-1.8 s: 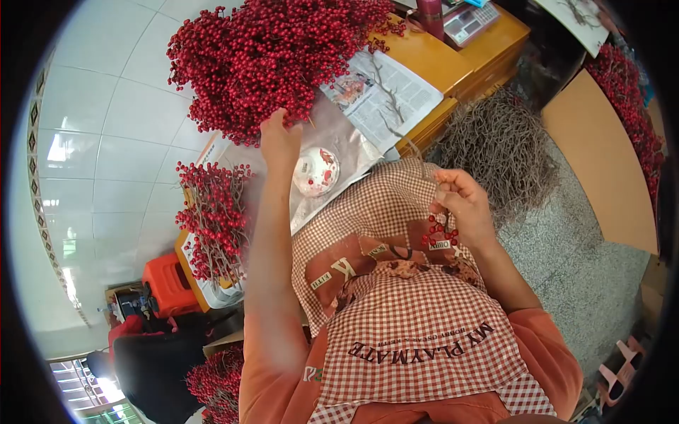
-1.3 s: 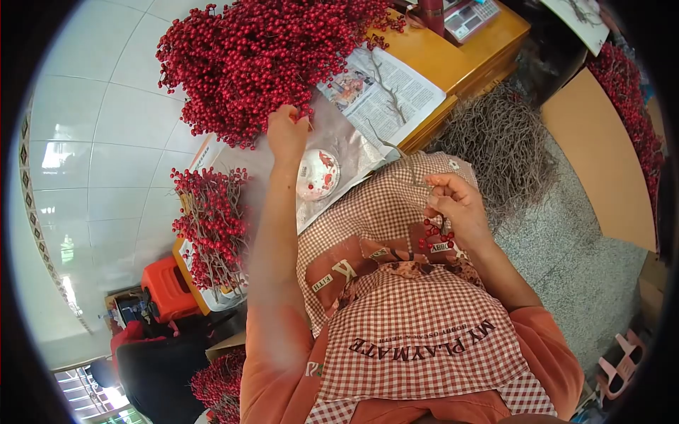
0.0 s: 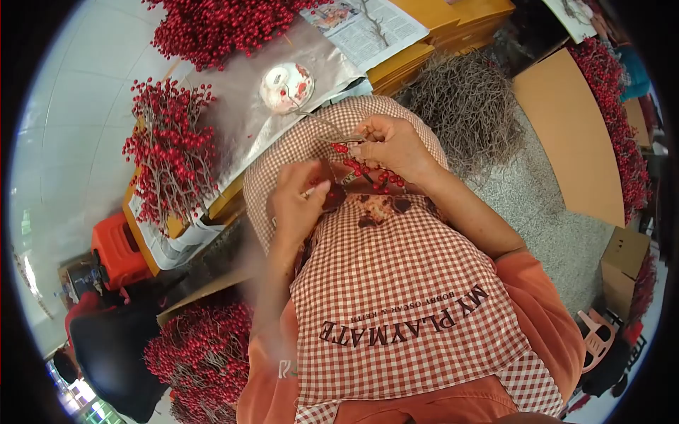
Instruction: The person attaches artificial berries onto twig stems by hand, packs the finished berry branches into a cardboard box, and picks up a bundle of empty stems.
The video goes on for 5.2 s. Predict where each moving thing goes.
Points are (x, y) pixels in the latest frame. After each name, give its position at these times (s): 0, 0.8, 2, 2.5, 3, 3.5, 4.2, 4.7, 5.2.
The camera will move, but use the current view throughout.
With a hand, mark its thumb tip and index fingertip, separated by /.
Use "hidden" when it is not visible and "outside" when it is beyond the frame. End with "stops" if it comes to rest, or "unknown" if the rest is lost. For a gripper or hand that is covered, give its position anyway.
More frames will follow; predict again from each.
twig stem with red berries: (350, 140) (345, 150) (367, 109) (340, 126) (338, 144) (345, 156) (340, 164) (364, 136) (393, 194)
red berry sprig: (318, 189) (309, 169) (247, 91) (296, 154) (303, 171) (314, 181) (316, 184) (339, 155) hidden
red berry sprig: hidden hidden (309, 185) (309, 185) (309, 185) (309, 185) (309, 185) (309, 185) (295, 183)
left hand: (322, 186)/(316, 166) (319, 165)/(318, 158) (254, 86)/(255, 86) (298, 146)/(302, 141) (305, 161)/(306, 155) (313, 171)/(314, 165) (322, 173)/(322, 163) (274, 163)/(275, 135) (301, 184)/(300, 178)
right hand: (353, 151)/(356, 139) (353, 152)/(334, 127) (374, 109)/(369, 108) (335, 134)/(336, 129) (333, 151)/(337, 142) (341, 164)/(344, 155) (338, 168)/(346, 161) (362, 107)/(352, 99) (361, 179)/(362, 183)

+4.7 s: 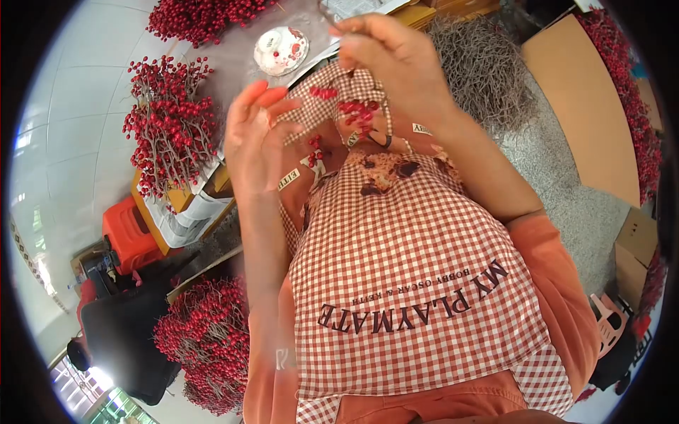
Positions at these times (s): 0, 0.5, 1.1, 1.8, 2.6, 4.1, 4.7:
twig stem with red berries: (352, 72) (395, 142) (398, 149) (392, 139) (390, 142) (396, 146) (401, 154)
red berry sprig: (315, 149) (300, 145) (245, 48) (238, 66) (300, 139) (302, 143) (299, 149)
left hand: (264, 110)/(266, 85) (303, 144)/(302, 137) (245, 48)/(249, 40) (248, 62)/(247, 61) (301, 129)/(300, 121) (310, 129)/(306, 121) (304, 143)/(302, 133)
right hand: (346, 41)/(338, 38) (359, 126)/(362, 132) (352, 144)/(353, 148) (345, 126)/(345, 127) (328, 126)/(328, 122) (330, 134)/(331, 131) (330, 136)/(327, 132)

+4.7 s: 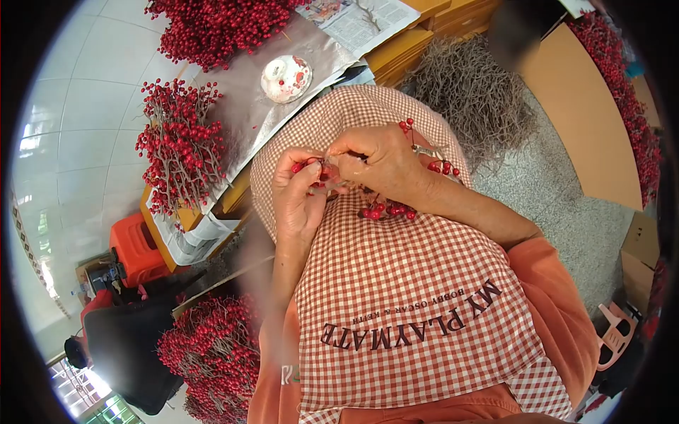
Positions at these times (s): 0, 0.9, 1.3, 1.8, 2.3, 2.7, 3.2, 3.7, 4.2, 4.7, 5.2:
twig stem with red berries: (403, 175) (401, 166) (391, 166) (305, 93) (194, 99) (181, 141) hidden hidden hidden hidden hidden
forked grey twig stem: (369, 15) (369, 15) (369, 15) (369, 15) (369, 15) (369, 15) (369, 15) outside outside outside (365, 0)
red berry sprig: (312, 172) (313, 164) (308, 144) hidden hidden hidden hidden hidden hidden hidden hidden
left hand: (316, 166)/(314, 157) (319, 158)/(315, 149) (312, 145)/(313, 128) (350, 132)/(335, 114) (207, 132)/(209, 131) (171, 142)/(166, 150) (104, 155)/(109, 165) (267, 9)/(263, 1) (331, 11)/(330, 7) (262, 29)/(260, 25) (234, 82)/(231, 78)
right hand: (339, 160)/(336, 156) (338, 155)/(341, 153) (334, 135)/(336, 137) (289, 22)/(287, 26) (204, 24)/(205, 28) (316, 60)/(317, 68) (415, 28)/(423, 24) (423, 34)/(425, 24) (425, 43)/(416, 35) (424, 53)/(417, 40) (396, 88)/(391, 71)

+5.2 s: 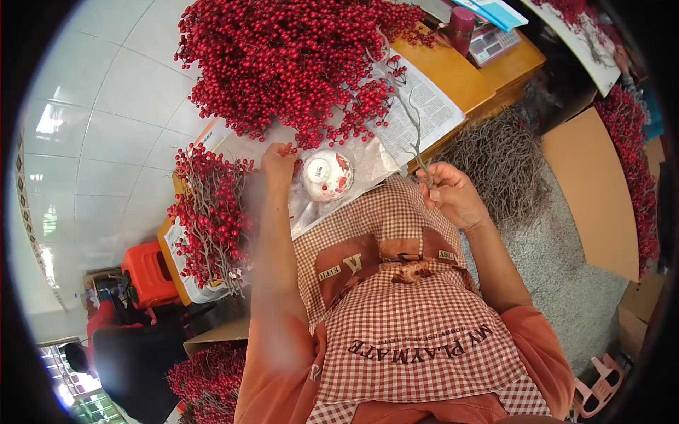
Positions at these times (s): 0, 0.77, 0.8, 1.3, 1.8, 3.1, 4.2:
forked grey twig stem: (416, 127) (286, 235) (285, 238) (274, 249) (289, 261) (314, 238) (353, 194)
red berry sprig: (294, 159) (316, 249) (316, 251) (337, 270) (332, 266) (337, 254) (334, 226)
left hand: (295, 153)/(291, 149) (310, 240)/(311, 228) (310, 242)/(310, 231) (337, 268)/(330, 260) (325, 260)/(325, 260) (340, 252)/(339, 244) (343, 223)/(344, 218)
right hand: (432, 187)/(430, 175) (329, 233)/(327, 227) (330, 236)/(328, 231) (336, 246)/(333, 242) (343, 259)/(341, 249) (358, 241)/(350, 231) (387, 223)/(380, 234)

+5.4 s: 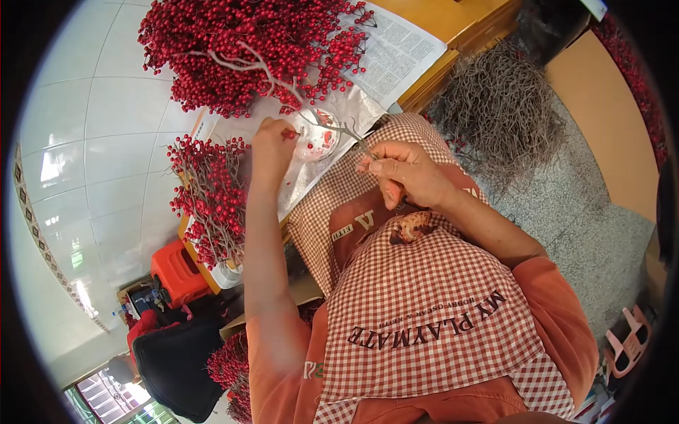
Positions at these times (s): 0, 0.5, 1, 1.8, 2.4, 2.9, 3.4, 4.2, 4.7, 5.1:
forked grey twig stem: (313, 114) (286, 191) (284, 207) (292, 213) (292, 218) (289, 221) (293, 229) (306, 226) (317, 227) (376, 136)
red berry sprig: (290, 135) (309, 222) (317, 221) (323, 223) (323, 226) (322, 229) (326, 233) (344, 198) (370, 209) (433, 166)
left hand: (288, 135)/(290, 133) (316, 217)/(311, 212) (323, 221)/(321, 215) (325, 216)/(325, 212) (328, 220)/(327, 216) (327, 223)/(325, 220) (337, 230)/(335, 230) (296, 221)/(304, 214) (309, 232)/(317, 225) (338, 164)/(339, 153)
right hand: (375, 165)/(364, 171) (345, 208)/(342, 207) (338, 217)/(341, 218) (344, 215)/(345, 217) (345, 218)/(348, 218) (343, 221)/(346, 221) (348, 228)/(354, 228) (378, 224)/(369, 209) (389, 235)/(384, 213) (413, 182)/(415, 181)

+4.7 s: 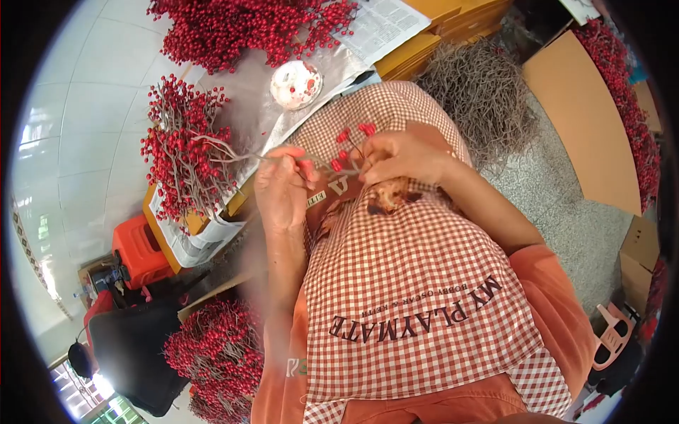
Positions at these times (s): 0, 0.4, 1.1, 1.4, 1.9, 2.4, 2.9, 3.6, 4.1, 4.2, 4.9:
forked grey twig stem: (292, 160) (363, 72) (405, 30) outside (453, 33) (453, 85) (423, 130) (452, 122) (485, 114) (482, 99) hidden
red berry sprig: (351, 143) (417, 104) (446, 90) (393, 34) (459, 63) (459, 106) (424, 134) (457, 127) (496, 121) (493, 116) hidden
red berry sprig: hidden hidden hidden hidden hidden hidden (406, 109) (434, 97) (473, 81) (481, 67) (442, 51)
left hand: (285, 158)/(293, 152) (321, 94)/(323, 87) (339, 26)/(332, 25) (340, 25)/(338, 24) outside (407, 164)/(409, 152) (428, 146)/(419, 138) (451, 125)/(448, 117) (465, 94)/(463, 76) (471, 94)/(472, 77) (420, 109)/(423, 95)
right hand: (369, 177)/(363, 158) (397, 117)/(399, 118) (429, 94)/(427, 95) (375, 37)/(377, 36) (443, 57)/(444, 58) (445, 103)/(451, 108) (412, 131)/(417, 133) (406, 134)/(409, 142) (469, 112)/(466, 108) (466, 109)/(462, 105) (441, 142)/(440, 143)

